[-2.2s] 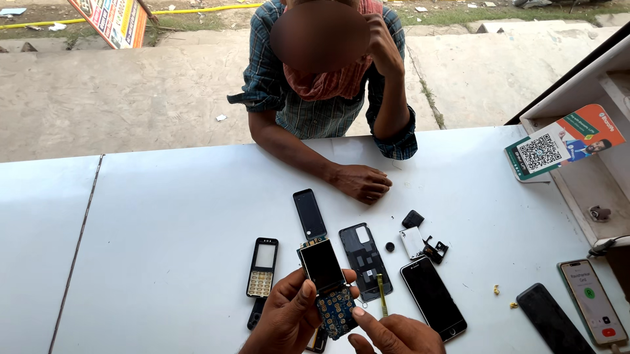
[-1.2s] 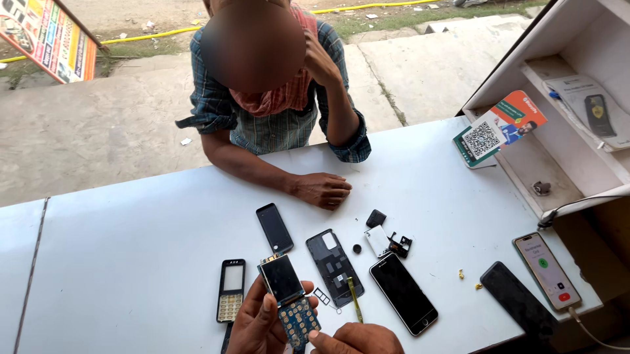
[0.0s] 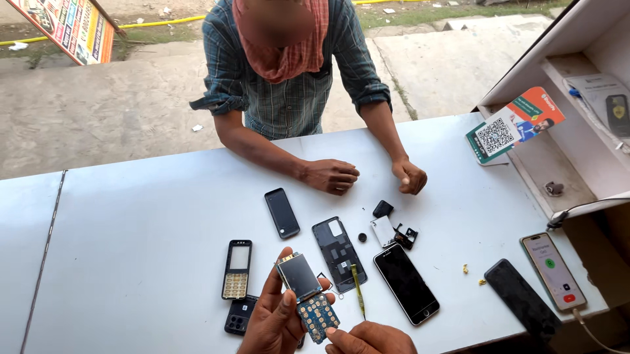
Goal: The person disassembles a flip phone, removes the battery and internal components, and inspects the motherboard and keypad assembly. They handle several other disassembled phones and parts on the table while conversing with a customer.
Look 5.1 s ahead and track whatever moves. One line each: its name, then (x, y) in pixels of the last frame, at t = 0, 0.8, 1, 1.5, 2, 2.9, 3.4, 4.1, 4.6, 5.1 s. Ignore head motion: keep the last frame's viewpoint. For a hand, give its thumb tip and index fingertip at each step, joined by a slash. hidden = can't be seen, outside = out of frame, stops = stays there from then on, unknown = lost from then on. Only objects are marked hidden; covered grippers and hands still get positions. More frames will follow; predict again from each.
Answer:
blue phone circuit board with screen: (308, 298) (295, 303) (297, 304) (302, 308) (303, 312) (296, 312) (304, 296) (303, 289) (291, 294) (285, 298)
left hand: (291, 287)/(290, 248) (277, 293)/(275, 254) (279, 294)/(277, 254) (284, 297)/(282, 257) (285, 301)/(282, 260) (275, 299)/(280, 261) (284, 287)/(293, 254) (306, 301)/(305, 265) (301, 297)/(294, 267) (294, 298)/(287, 274)
right hand: (339, 339)/(339, 341) outside/(314, 335) outside/(317, 334) outside/(321, 341) outside/(330, 353) (331, 347)/(331, 328) (330, 332)/(333, 312) (319, 325)/(322, 294) (323, 329)/(327, 304) (320, 337)/(324, 314)

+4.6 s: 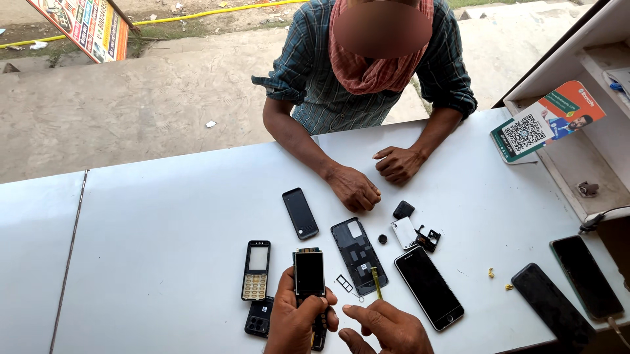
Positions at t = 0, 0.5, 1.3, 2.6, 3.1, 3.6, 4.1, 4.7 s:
blue phone circuit board with screen: (310, 295) (303, 299) (310, 301) (309, 298) (316, 297) (321, 305) (323, 307) (317, 306)
left hand: (320, 299)/(312, 268) (313, 300)/(305, 275) (308, 311)/(306, 275) (316, 318)/(310, 274) (302, 298)/(315, 273) (298, 300)/(321, 280) (297, 303)/(315, 276) (291, 308)/(310, 277)
right hand: (343, 332)/(347, 307) (340, 341)/(344, 317) (339, 342)/(343, 319) (337, 344)/(342, 309) (339, 348)/(343, 311) outside/(328, 324) outside/(331, 345) outside/(331, 335)

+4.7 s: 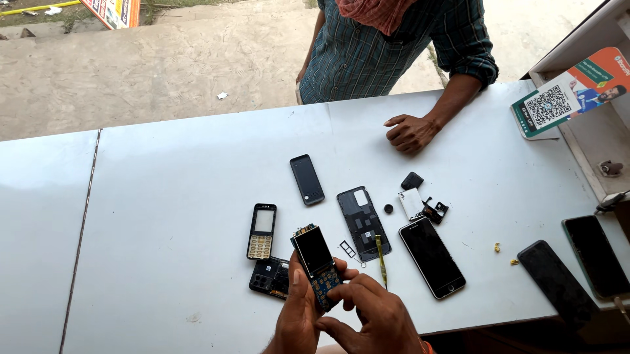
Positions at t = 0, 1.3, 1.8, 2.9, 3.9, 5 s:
blue phone circuit board with screen: (319, 270) (323, 273) (336, 274) (342, 262) (324, 271) (325, 275)
left hand: (294, 270)/(314, 243) (290, 265)/(328, 252) (310, 260)/(348, 257) (319, 249)/(353, 243) (304, 266)/(331, 246) (310, 253)/(333, 253)
right hand: (320, 323)/(332, 298) (333, 311)/(346, 303) (340, 287)/(359, 231) (367, 245)/(361, 230) (346, 318)/(338, 304) (342, 324)/(337, 309)

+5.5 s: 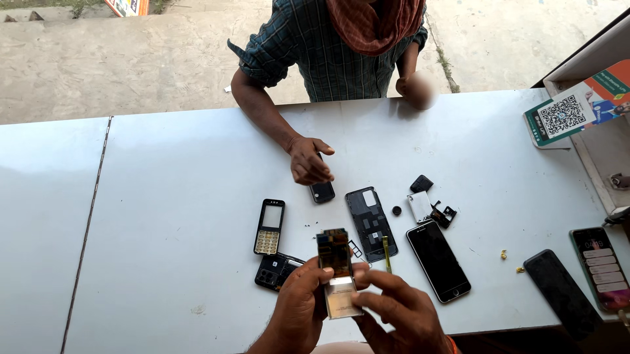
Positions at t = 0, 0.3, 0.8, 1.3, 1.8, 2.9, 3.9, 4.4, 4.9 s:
blue phone circuit board with screen: (338, 274) (346, 280) (348, 278) (342, 271) (349, 267) (342, 273) (338, 264) (331, 260) (329, 259)
left hand: (326, 270)/(345, 260) (329, 267)/(353, 269) (332, 256)/(357, 265) (330, 251)/(351, 264) (342, 254)/(353, 269) (336, 264)/(349, 276) (330, 257)/(344, 260) (324, 252)/(336, 256) (322, 251)/(334, 257)
right hand: (354, 313)/(357, 297) (353, 282)/(359, 260) (359, 268)/(366, 248) (361, 265)/(359, 281) (362, 261)/(359, 276) (361, 282)/(353, 300) (394, 278)/(373, 261) (369, 300)/(367, 261) (372, 282)/(358, 280)

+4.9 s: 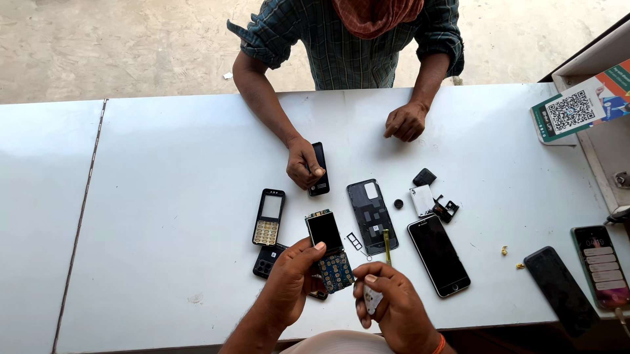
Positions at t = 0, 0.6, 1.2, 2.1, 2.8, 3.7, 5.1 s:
blue phone circuit board with screen: (329, 252) (333, 249) (315, 259) (315, 260) (308, 260) (308, 263) (307, 267)
left hand: (322, 243)/(334, 249) (324, 243)/(335, 240) (284, 233)/(332, 231) (280, 232)/(334, 233) (291, 230)/(328, 235) (290, 231)/(328, 239) (263, 246)/(323, 249)
right hand: (371, 275)/(356, 273) (355, 279)/(355, 283) (332, 309)/(338, 299) (342, 304)/(343, 278) (342, 303)/(345, 297) (338, 310)/(344, 302) (323, 319)/(323, 301)

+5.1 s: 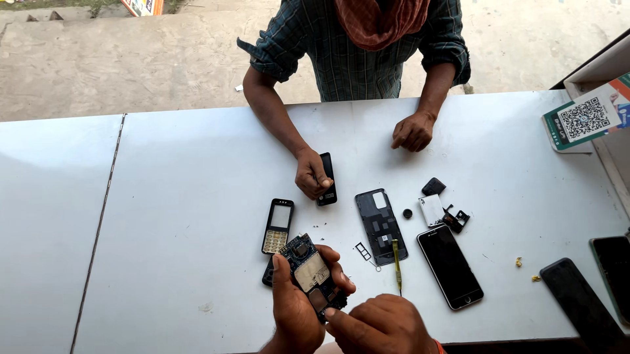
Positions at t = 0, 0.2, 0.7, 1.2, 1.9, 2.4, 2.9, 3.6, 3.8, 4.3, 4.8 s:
blue phone circuit board with screen: (315, 277) (316, 276) (317, 275) (318, 271) (304, 264) (315, 267) (319, 266) (322, 269) (322, 271) (319, 275) (313, 276)
left hand: (271, 256)/(331, 259) (273, 256)/(328, 262) (276, 252)/(329, 262) (278, 244)/(328, 255) (271, 247)/(298, 239) (286, 238)/(321, 243) (295, 241)/(329, 251) (298, 244)/(331, 254) (297, 245)/(331, 255) (295, 249)/(329, 258) (293, 250)/(324, 261)
right hand: (331, 331)/(331, 311) (331, 326)/(327, 304) (333, 325)/(329, 305) (335, 325)/(333, 303) (342, 319)/(343, 303) (354, 290)/(352, 280) (358, 288)/(353, 275) (357, 296)/(353, 280) (358, 296)/(354, 283) (362, 298)/(354, 287) (366, 297)/(359, 292)

